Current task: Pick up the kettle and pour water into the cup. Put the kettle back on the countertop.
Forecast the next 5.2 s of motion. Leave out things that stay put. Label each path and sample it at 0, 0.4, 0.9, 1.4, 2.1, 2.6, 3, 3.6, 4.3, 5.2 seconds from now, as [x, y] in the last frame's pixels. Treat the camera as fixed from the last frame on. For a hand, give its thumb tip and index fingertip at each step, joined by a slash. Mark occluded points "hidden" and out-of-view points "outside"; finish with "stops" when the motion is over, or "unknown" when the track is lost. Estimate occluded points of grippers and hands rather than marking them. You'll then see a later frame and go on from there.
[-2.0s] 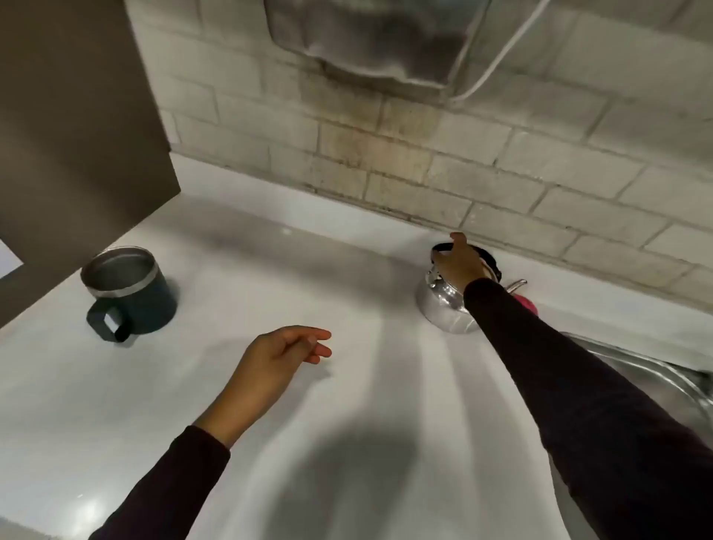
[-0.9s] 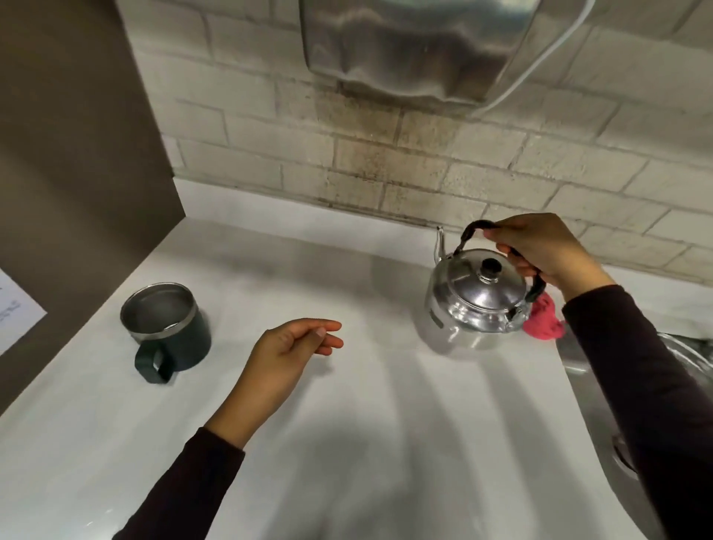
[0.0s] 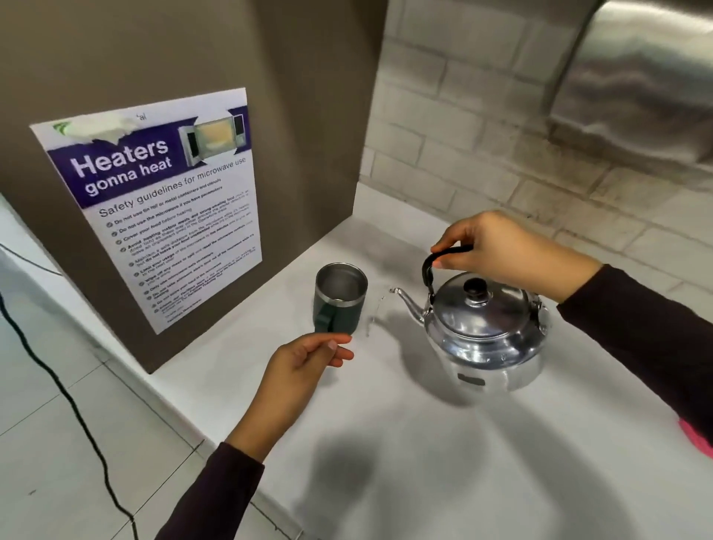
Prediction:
silver kettle with black handle: [483, 332] [468, 311] [478, 303] [488, 299] [498, 301] [501, 298] [464, 320] [535, 375] [636, 389] [629, 379]
left hand: [332, 338]/[352, 337] [315, 332]/[335, 330] [315, 325]/[333, 324] [311, 325]/[330, 322] [315, 325]/[333, 323] [312, 324]/[331, 322] [328, 318]/[347, 316] [460, 348]/[479, 353] [585, 397]/[614, 407] [584, 405]/[610, 414]
right hand: [428, 262]/[427, 256] [406, 246]/[407, 242] [394, 245]/[397, 238] [394, 241]/[397, 235] [394, 243]/[398, 236] [394, 241]/[400, 234] [415, 245]/[421, 239] [571, 301]/[593, 317] [701, 348]/outside [623, 331]/[636, 341]

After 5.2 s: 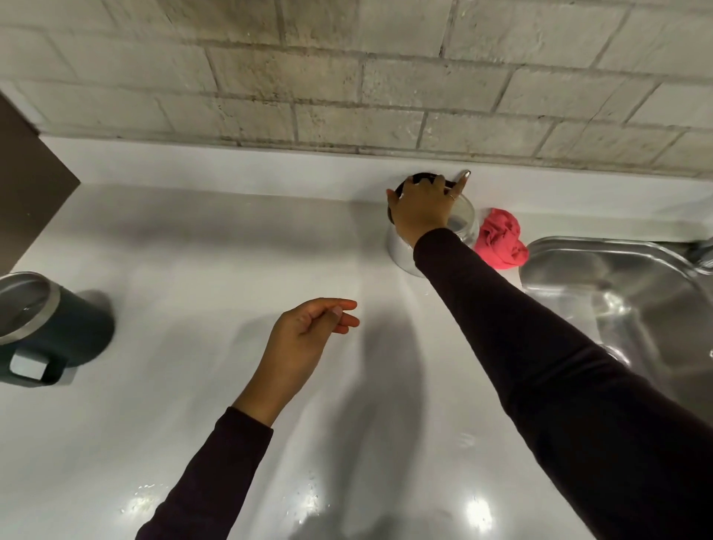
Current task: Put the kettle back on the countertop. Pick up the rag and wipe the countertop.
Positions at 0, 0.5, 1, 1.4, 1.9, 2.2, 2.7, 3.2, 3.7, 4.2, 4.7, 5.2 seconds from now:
dark green mug with steel rim: [50, 326] [50, 326] [50, 326] [50, 326] [50, 326] [50, 326] [53, 312] [5, 308] outside outside [42, 316] [67, 317]
pink-red rag: [500, 239] [492, 234] [490, 239] [320, 311] [284, 340] [290, 335] [223, 336] [181, 293] [190, 323] [146, 327] [204, 349] [213, 345]
left hand: [335, 305]/[356, 304] [366, 308]/[390, 306] [355, 317]/[378, 316] [194, 347]/[223, 336] outside/[17, 380] outside/[7, 373] [4, 343]/[9, 367] outside outside outside outside outside
right hand: [392, 192]/[415, 193] [495, 253]/[498, 246] [500, 258]/[496, 251] [338, 269]/[334, 273] [229, 358]/[229, 320] [224, 380]/[232, 320] [151, 367]/[155, 317] [116, 298]/[107, 278] [130, 350]/[112, 321] [43, 358]/[46, 355] [149, 385]/[125, 355] [157, 381]/[138, 355]

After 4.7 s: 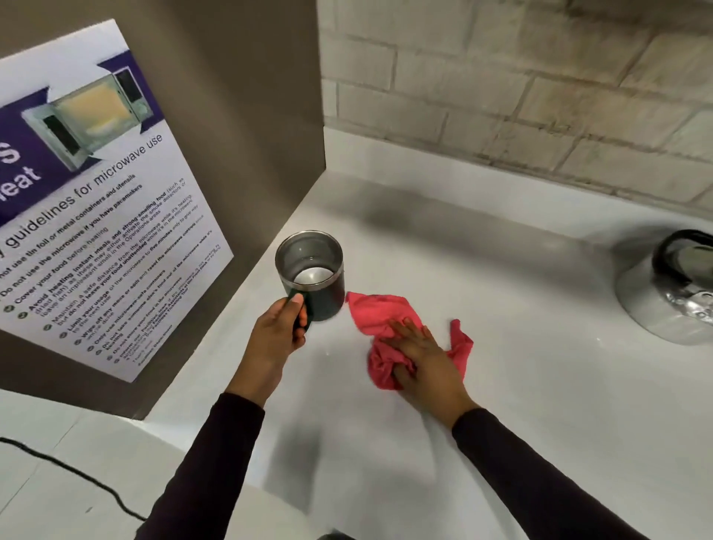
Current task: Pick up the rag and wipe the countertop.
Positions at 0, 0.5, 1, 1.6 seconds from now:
pink-red rag: [399, 340] [408, 341] [525, 360] outside
left hand: [299, 293]/[301, 319] [309, 300]/[315, 322] [406, 326]/[423, 340] outside
right hand: [401, 363]/[381, 329] [407, 361]/[392, 332] [538, 341]/[551, 326] outside

